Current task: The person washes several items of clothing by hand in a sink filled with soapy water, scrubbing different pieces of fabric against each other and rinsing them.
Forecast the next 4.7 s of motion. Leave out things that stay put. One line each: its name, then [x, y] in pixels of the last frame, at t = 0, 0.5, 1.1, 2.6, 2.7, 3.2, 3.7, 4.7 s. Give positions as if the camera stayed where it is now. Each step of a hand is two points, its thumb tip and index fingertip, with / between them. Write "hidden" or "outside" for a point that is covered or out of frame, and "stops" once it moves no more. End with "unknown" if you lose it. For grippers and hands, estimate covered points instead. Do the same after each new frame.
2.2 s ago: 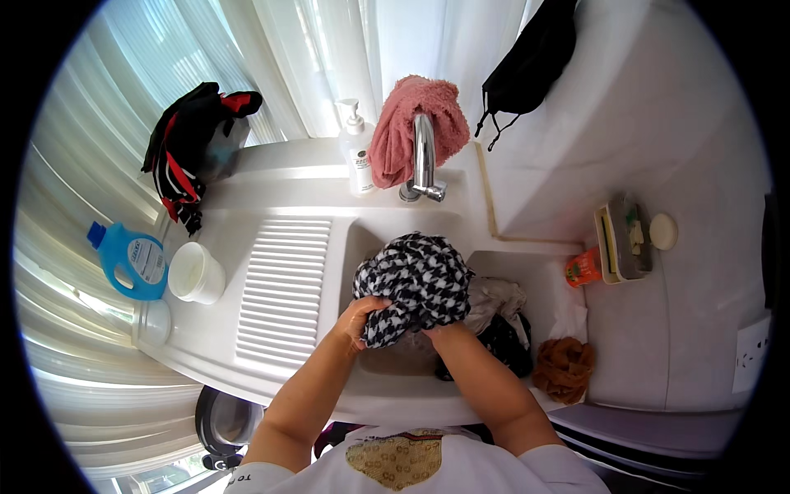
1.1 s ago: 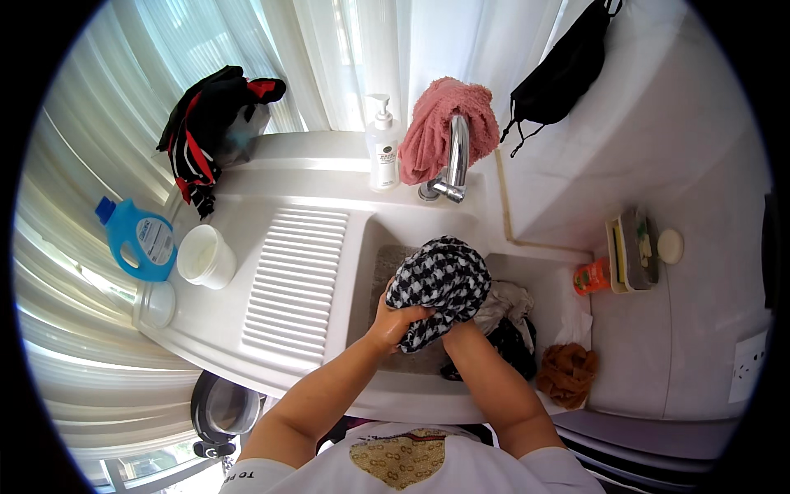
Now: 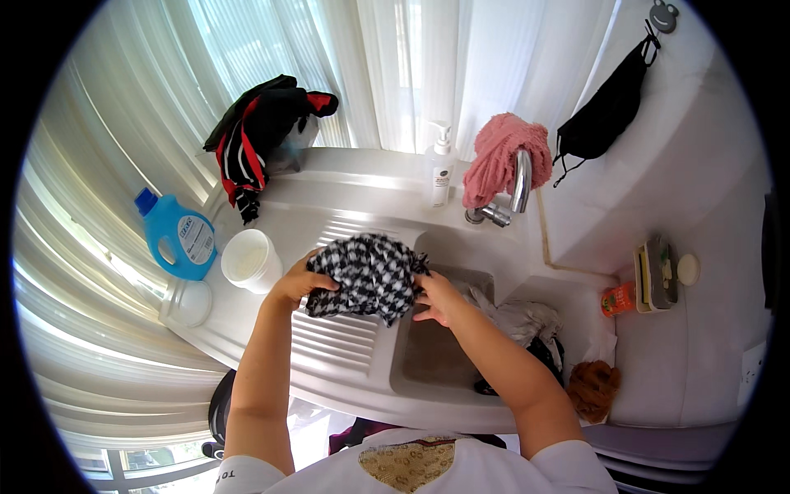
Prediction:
black-and-white houndstooth garment: [367, 278] [361, 283] [365, 282] [364, 243] stops
light grey garment: [518, 320] [518, 320] [518, 320] [501, 325] [499, 326] [450, 330] [443, 316] [438, 308]
left hand: [333, 286]/[339, 253] [371, 275]/[357, 262] [370, 272]/[354, 251] [450, 345]/[454, 332] [451, 338]/[451, 327] [435, 312]/[437, 314] [442, 324]/[426, 313] [430, 309]/[447, 307]
right hand: [410, 274]/[414, 273] [371, 301]/[387, 263] [372, 297]/[393, 257] [522, 328]/[525, 319] [523, 334]/[524, 328] [480, 331]/[476, 324] [436, 347]/[439, 317] [440, 324]/[445, 325]

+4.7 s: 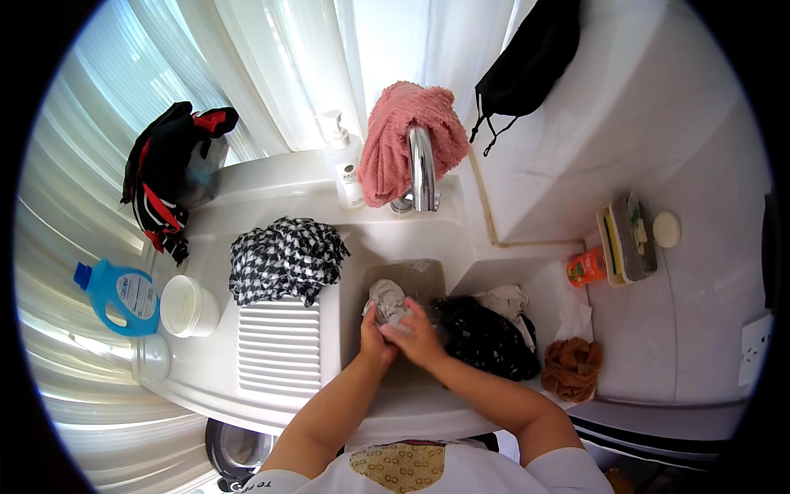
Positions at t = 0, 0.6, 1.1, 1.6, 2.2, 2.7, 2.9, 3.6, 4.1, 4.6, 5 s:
light grey garment: [390, 304] [390, 312] [395, 295] [389, 318] [397, 321] [389, 321] [402, 318] [384, 293] [392, 311] [401, 325] [405, 316]
left hand: [378, 311]/[396, 305] [386, 306]/[403, 307] [386, 305]/[372, 309] [378, 303]/[395, 303] [384, 304]/[401, 306] [386, 316]/[397, 316] [380, 295]/[388, 298] [376, 296]/[368, 299] [373, 295]/[396, 299] [386, 299]/[398, 303] [373, 284]/[382, 285]
right hand: [390, 327]/[398, 324] [390, 317]/[398, 318] [400, 312]/[407, 289] [402, 348]/[405, 339] [399, 306]/[407, 307] [381, 333]/[389, 338] [416, 290]/[425, 291] [393, 327]/[398, 315] [374, 340]/[382, 317] [400, 308]/[408, 311] [413, 276]/[422, 277]

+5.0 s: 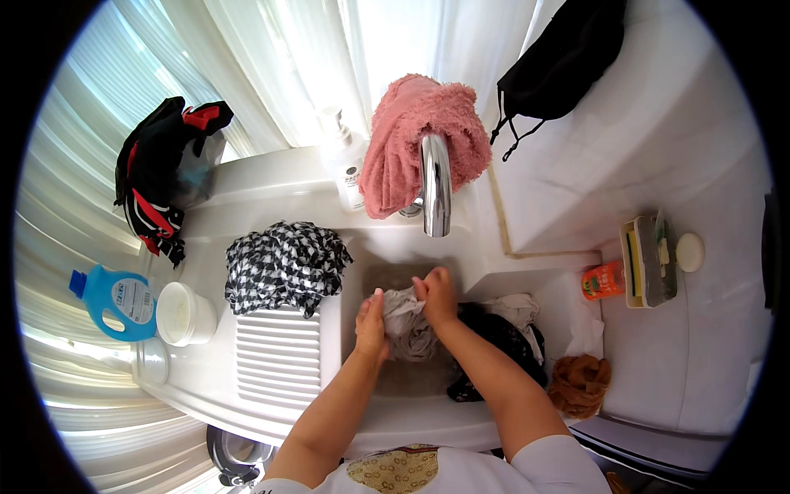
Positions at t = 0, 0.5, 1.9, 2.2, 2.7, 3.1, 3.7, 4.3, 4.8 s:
light grey garment: [407, 325] [398, 325] [410, 332] [410, 320] [406, 322] [408, 325] [398, 328] [402, 334] [408, 344]
left hand: [375, 292]/[384, 291] [376, 304]/[370, 304] [383, 299]/[387, 302] [393, 310]/[376, 295] [402, 334]/[395, 299] [385, 304]/[388, 309] [379, 303]/[396, 303] [387, 310]/[403, 316] [388, 300]/[407, 298]
right hand: [417, 282]/[427, 283] [395, 329]/[402, 315] [427, 278]/[435, 287] [441, 255]/[448, 278] [400, 327]/[400, 293] [395, 323]/[409, 321] [386, 335]/[392, 332] [379, 338]/[385, 333] [400, 289]/[407, 296]

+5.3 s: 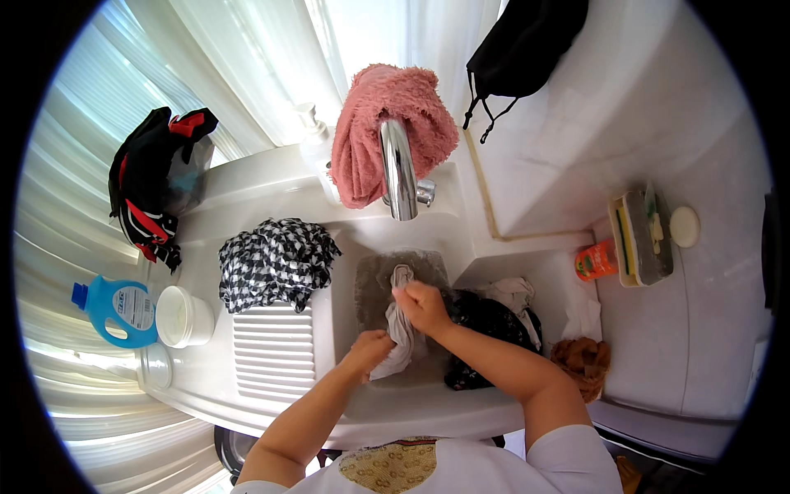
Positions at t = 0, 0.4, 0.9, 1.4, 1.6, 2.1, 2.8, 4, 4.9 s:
light grey garment: [399, 331] [396, 348] [394, 332] [392, 339] [402, 327] [388, 324] [387, 321] [406, 322] [399, 329]
left hand: [396, 340]/[396, 342] [378, 299]/[382, 310] [378, 298]/[394, 300] [372, 299]/[379, 305] [365, 289]/[371, 294] [379, 297]/[394, 302] [373, 306]/[387, 307] [378, 292]/[394, 289] [377, 299]/[387, 308]
right hand: [396, 294]/[411, 302] [390, 316]/[393, 298] [388, 312]/[396, 313] [390, 301]/[403, 309] [411, 282]/[421, 268] [386, 339]/[386, 330] [378, 325]/[391, 329] [422, 301]/[410, 288] [371, 335]/[380, 337]

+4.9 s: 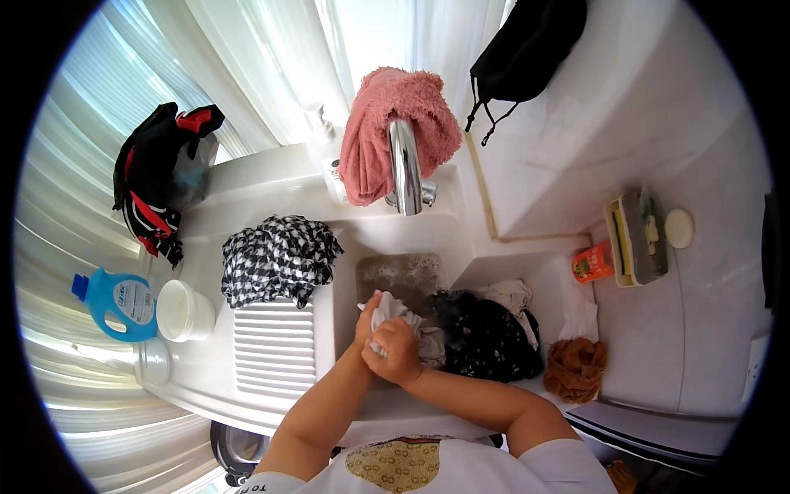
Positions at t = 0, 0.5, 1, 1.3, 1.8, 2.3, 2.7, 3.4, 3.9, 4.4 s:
light grey garment: [401, 326] [392, 326] [401, 291] [399, 307] [388, 314] [396, 284] [396, 314] [396, 298] [390, 309] [398, 299]
left hand: [380, 297]/[390, 305] [403, 316]/[410, 288] [389, 300]/[385, 279] [388, 298]/[385, 284] [387, 309]/[391, 304] [381, 312]/[374, 304] [374, 285]/[390, 296] [380, 286]/[398, 285] [379, 292]/[398, 294] [378, 286]/[374, 287]
right hand: [373, 331]/[382, 333] [404, 351]/[408, 335] [410, 330]/[402, 291] [408, 307]/[405, 290] [386, 313]/[391, 317] [411, 268]/[415, 257] [407, 307]/[398, 293] [394, 295]/[400, 300] [385, 314]/[394, 313] [399, 296]/[400, 280]

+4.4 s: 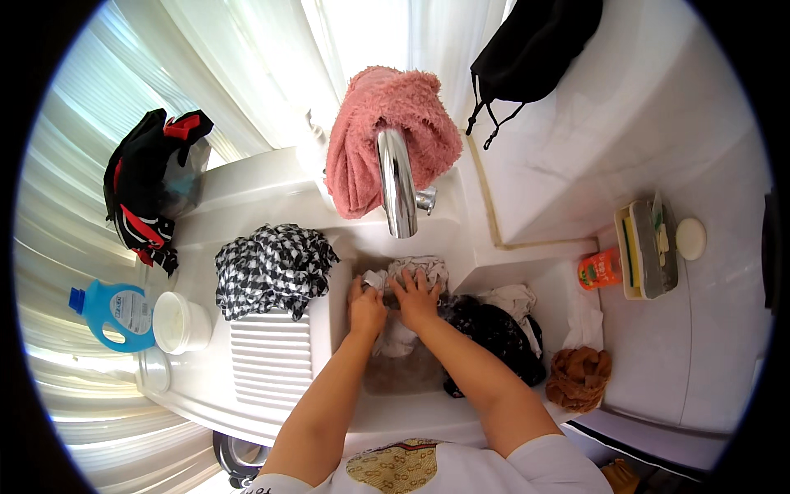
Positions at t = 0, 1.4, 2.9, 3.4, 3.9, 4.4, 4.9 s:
light grey garment: [399, 305] [385, 316] [398, 328] [393, 340] [400, 336] [389, 348] [400, 336]
left hand: [379, 292]/[374, 293] [369, 289]/[390, 292] [388, 300]/[406, 299] [380, 319]/[397, 323] [381, 313]/[372, 310] [380, 311]/[398, 321] [382, 315]/[398, 316]
right hand: [400, 302]/[401, 286] [383, 312]/[389, 316] [396, 321]/[402, 310] [384, 342]/[398, 335] [408, 322]/[411, 307] [376, 359]/[382, 340] [389, 327]/[399, 327]

